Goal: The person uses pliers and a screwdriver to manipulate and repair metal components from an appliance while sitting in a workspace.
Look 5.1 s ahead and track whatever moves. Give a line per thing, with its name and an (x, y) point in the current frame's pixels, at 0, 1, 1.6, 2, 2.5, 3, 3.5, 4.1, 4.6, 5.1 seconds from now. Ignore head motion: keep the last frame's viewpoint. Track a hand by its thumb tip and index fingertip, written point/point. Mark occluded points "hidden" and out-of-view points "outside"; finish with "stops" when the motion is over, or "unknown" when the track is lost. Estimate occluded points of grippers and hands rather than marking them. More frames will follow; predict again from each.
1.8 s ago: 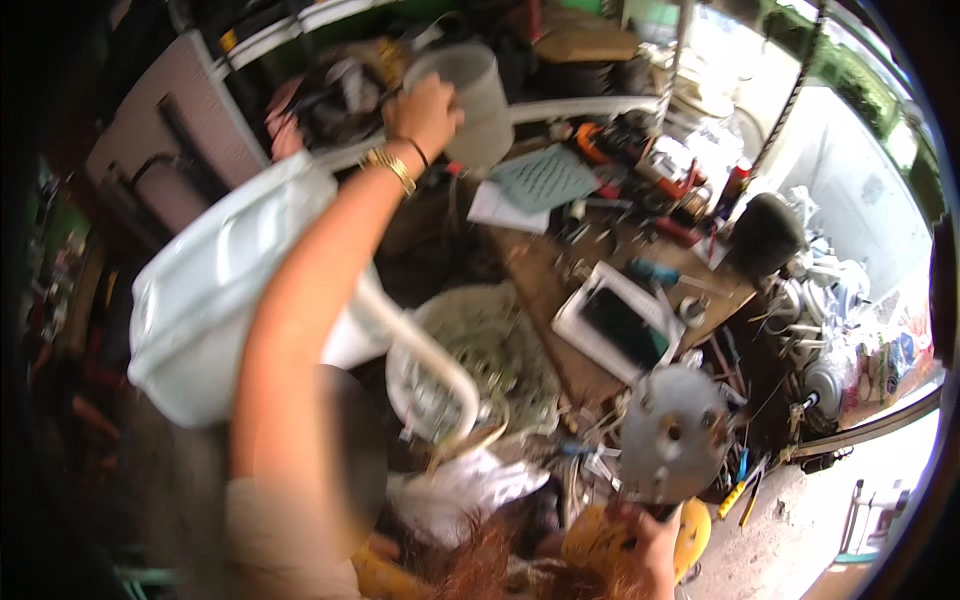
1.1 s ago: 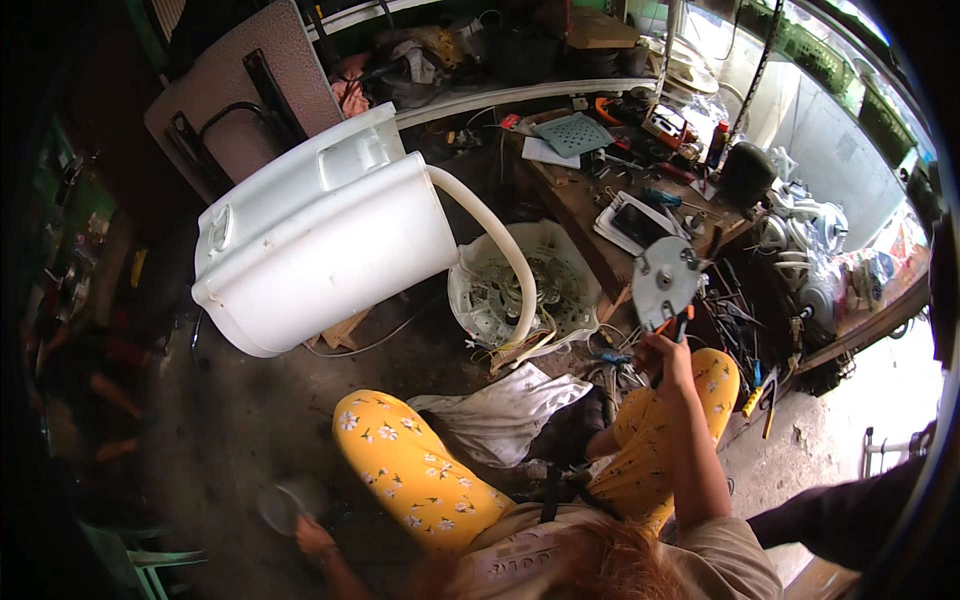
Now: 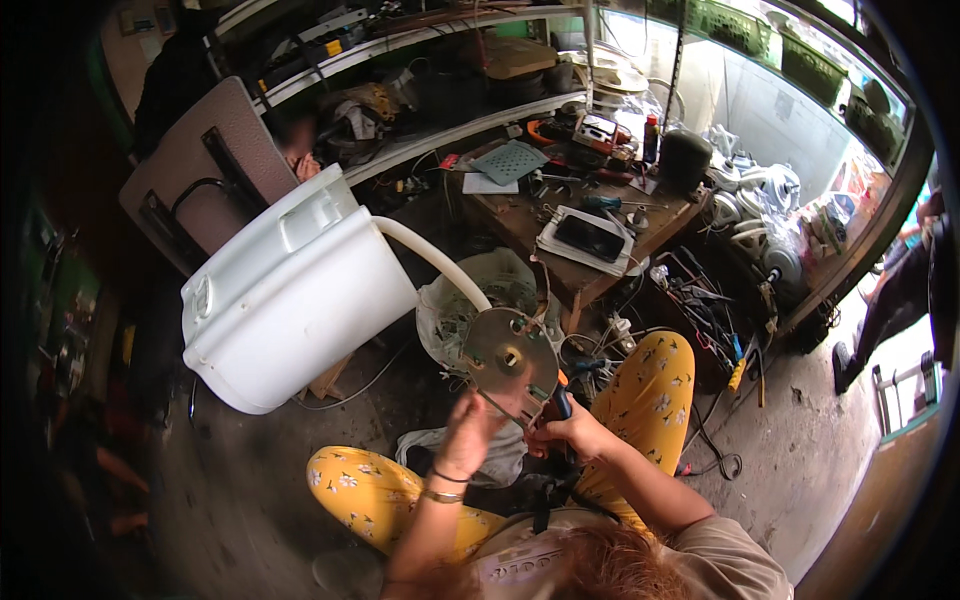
round metal plate: (510, 360) (501, 383) (485, 378) (487, 374) (464, 379) (454, 390) (451, 385) (411, 381) (381, 387) (449, 374)
orange-handled pliers: (561, 402) (559, 388) (559, 386) (563, 386) (545, 395) (544, 448) (541, 415) (505, 430) (478, 440) (478, 366)
left hand: (473, 398)/(480, 369) (495, 399)/(507, 382) (474, 392)/(478, 374) (479, 390)/(474, 373) (451, 384)/(453, 372) (432, 397)/(401, 355) (431, 373)/(448, 364) (333, 360)/(363, 351) (307, 344)/(351, 359) (447, 350)/(460, 351)
right hand: (535, 433)/(539, 423) (549, 392)/(549, 378) (556, 403)/(551, 386) (557, 404)/(551, 388) (544, 417)/(537, 404) (554, 489)/(534, 476) (544, 435)/(537, 428) (517, 458)/(500, 438) (498, 485)/(467, 460) (507, 367)/(492, 352)

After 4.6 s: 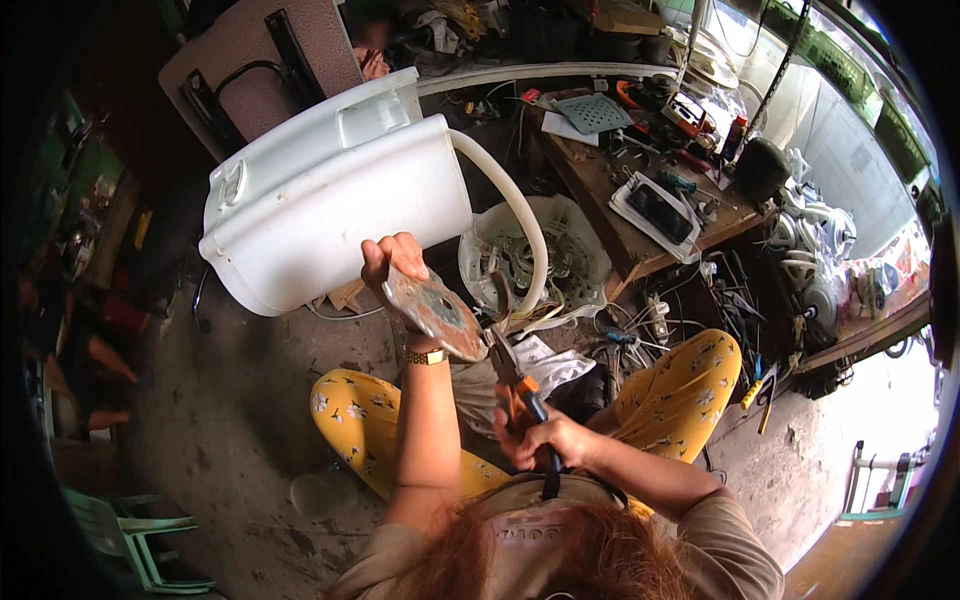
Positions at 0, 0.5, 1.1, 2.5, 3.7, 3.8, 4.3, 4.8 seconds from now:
round metal plate: (435, 313) (489, 312) (492, 286) (507, 314) (525, 340) (517, 333) (533, 325) (539, 318)
orange-handled pliers: (519, 393) (530, 312) (558, 302) (562, 366) (552, 370) (552, 375) (571, 388) (562, 402)
left hand: (359, 249)/(407, 276) (493, 286)/(507, 291) (450, 268)/(470, 278) (482, 320)/(483, 310) (527, 376)/(516, 330) (523, 371)/(519, 326) (536, 365)/(528, 304) (533, 341)/(524, 300)
right hand: (529, 446)/(502, 411) (559, 321)/(549, 301) (580, 324)/(577, 305) (551, 400)/(551, 385) (543, 403)/(544, 402) (545, 406)/(545, 403) (562, 418)/(554, 396) (584, 446)/(558, 430)

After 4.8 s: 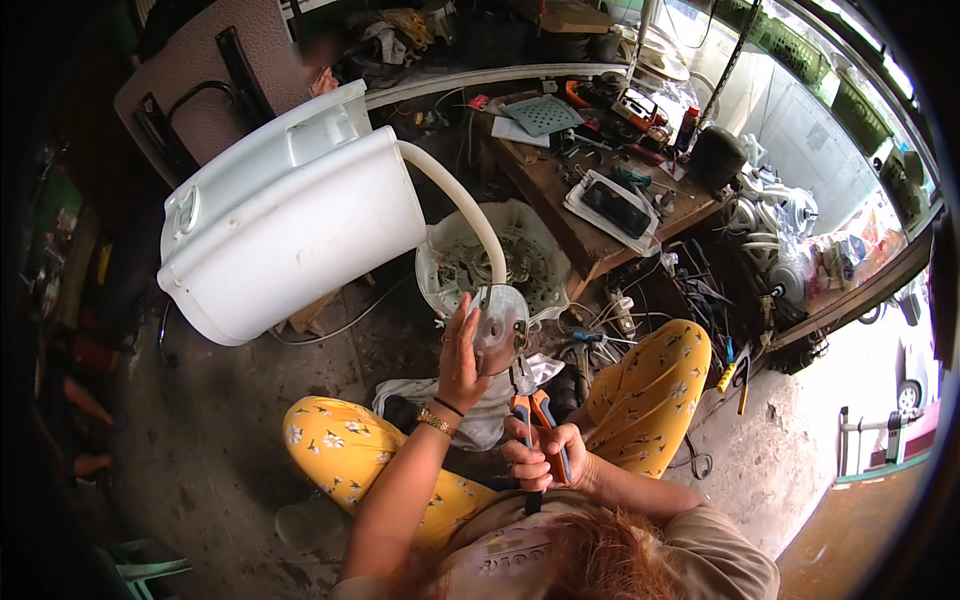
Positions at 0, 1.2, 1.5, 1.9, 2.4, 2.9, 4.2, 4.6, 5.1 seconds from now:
round metal plate: (497, 325) (479, 335) (480, 337) (492, 343) (490, 336) (483, 338) (446, 383) (416, 375) (447, 381)
orange-handled pliers: (530, 408) (535, 390) (541, 393) (557, 386) (552, 370) (541, 382) (554, 380) (554, 378) (562, 382)
left hand: (494, 350)/(480, 309) (467, 339)/(466, 312) (465, 343)/(464, 312) (481, 351)/(480, 334) (477, 349)/(472, 336) (464, 349)/(464, 332) (448, 394)/(444, 396) (406, 376)/(405, 371) (442, 391)/(439, 390)
right hand: (559, 449)/(529, 436) (541, 438)/(503, 395) (550, 435)/(515, 402) (555, 422)/(540, 395) (557, 405)/(540, 389) (556, 415)/(516, 388) (554, 401)/(554, 396) stops

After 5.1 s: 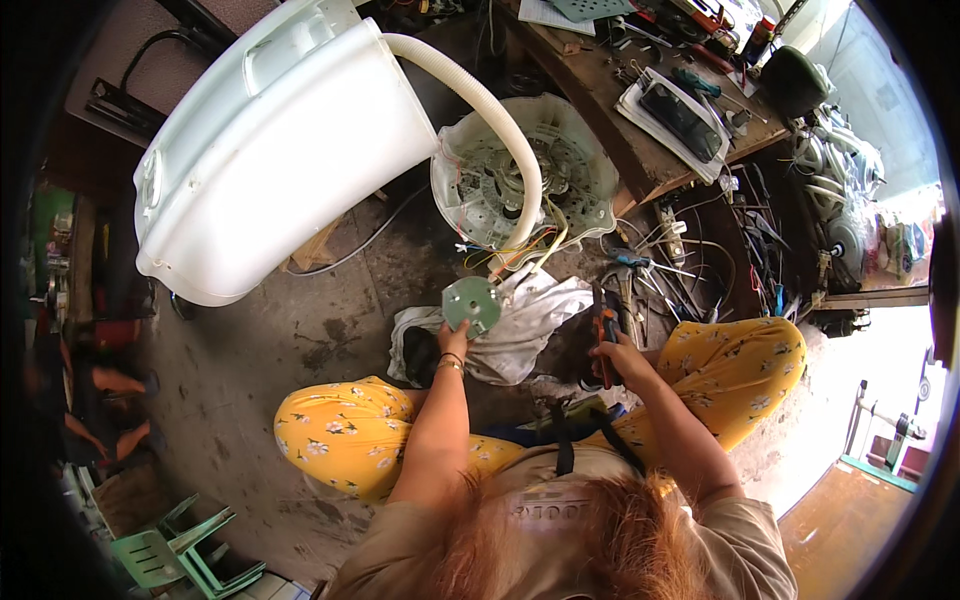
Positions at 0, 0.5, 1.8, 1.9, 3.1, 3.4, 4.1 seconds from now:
round metal plate: (471, 306) (487, 309) (507, 310) (507, 311) (489, 304) (471, 317) (478, 316)
orange-handled pliers: (603, 325) (597, 324) (567, 306) stops
left hand: (466, 318)/(462, 316) (482, 323)/(481, 327) (512, 347)/(500, 320) (512, 348)/(499, 319) (485, 332)/(480, 320) (461, 331)/(453, 324) (465, 335)/(447, 302)
right hand: (597, 348)/(594, 329) (593, 347)/(592, 335) (543, 313)/(536, 300) (542, 314)/(535, 301) (516, 336)/(529, 320) (526, 367)/(529, 347) (541, 375)/(540, 357)

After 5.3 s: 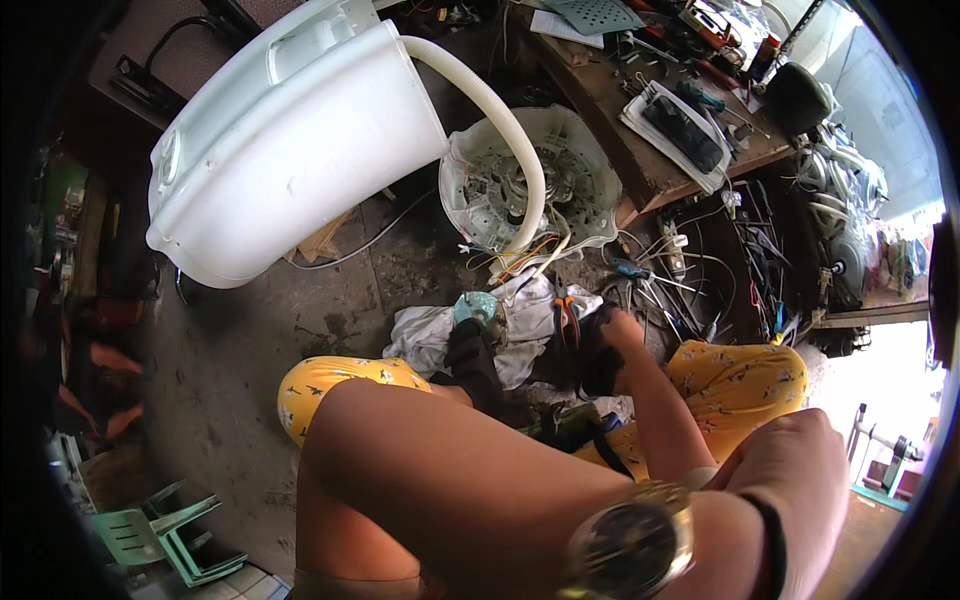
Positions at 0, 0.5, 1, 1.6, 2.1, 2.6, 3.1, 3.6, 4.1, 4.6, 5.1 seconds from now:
blue and black screwdriver: (633, 271) (633, 271) (636, 277) (476, 243) (470, 270) (470, 274) (485, 269) (506, 266) (483, 264) (517, 268) (502, 269)
claw hammer: (626, 297) (626, 297) (622, 283) (617, 264) (626, 300) (603, 250) (499, 258) (519, 253) (607, 211) (552, 232) (603, 245)
left hand: (746, 410)/(771, 389) (455, 295)/(454, 266) (497, 268)/(502, 230) (495, 257)/(487, 235) (495, 275)/(485, 261) (494, 274)/(482, 264) (504, 275)/(494, 266) (511, 273)/(500, 260) (505, 269)/(496, 262) (530, 279)/(516, 257) (516, 277)/(505, 255)
right hand: (606, 324)/(611, 319) (650, 273)/(651, 259) (620, 298)/(623, 276) (606, 275)/(619, 261) (624, 313)/(630, 311) (608, 275)/(609, 268) (521, 263)/(532, 257) (568, 226)/(572, 223) (615, 237)/(612, 239) (566, 244)/(575, 245) (593, 257)/(601, 262)

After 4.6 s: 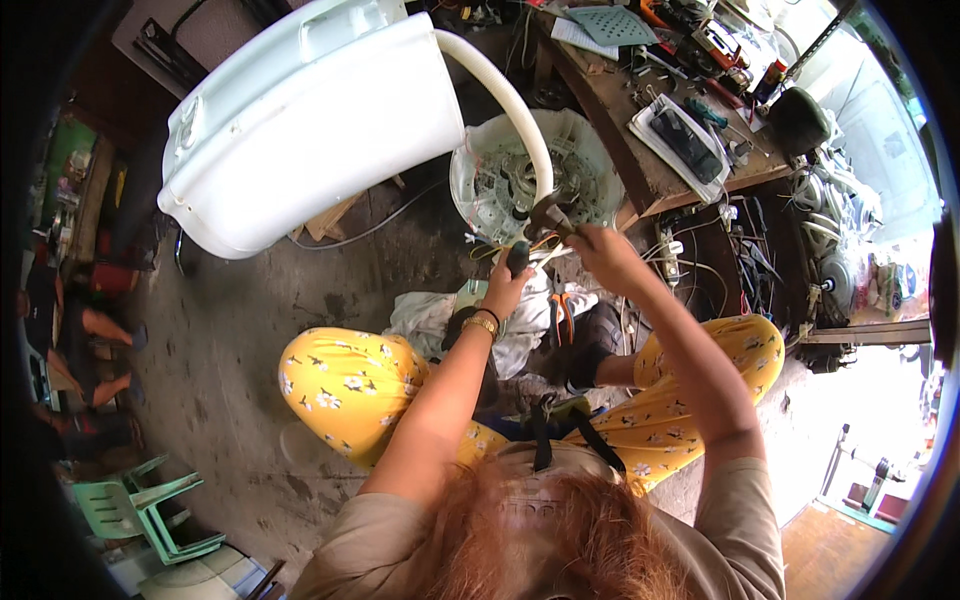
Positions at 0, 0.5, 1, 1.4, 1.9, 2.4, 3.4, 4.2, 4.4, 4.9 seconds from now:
round metal plate: (471, 295) (471, 295) (471, 295) (471, 295) (471, 295) (470, 299) (468, 306) (467, 343) (483, 309) (499, 280)
orange-handled pliers: (561, 312) (561, 312) (561, 312) (561, 312) (561, 312) (561, 312) (561, 312) (560, 300) (568, 306) (642, 249)
blue and black screwdriver: (518, 259) (503, 259) (488, 255) (499, 258) (502, 257) (454, 243) (572, 269) (600, 264) (600, 264) hidden
claw hammer: (558, 222) (602, 239) (621, 220) (535, 231) (572, 168) (621, 252) hidden hidden hidden hidden
left hand: (530, 270)/(518, 248) (517, 267)/(508, 246) (510, 261)/(500, 256) (517, 266)/(508, 257) (516, 262)/(505, 250) (474, 243)/(464, 240) (495, 310)/(487, 293) (475, 324)/(477, 317) (475, 279)/(483, 272) (473, 239)/(480, 225)
right hand: (569, 234)/(578, 237) (592, 251)/(599, 256) (616, 239)/(616, 255) (546, 253)/(556, 254) (587, 164)/(587, 163) (637, 264)/(643, 254) (614, 305)/(614, 300) (555, 326)/(566, 312) (564, 324)/(565, 319) (622, 284)/(610, 258)

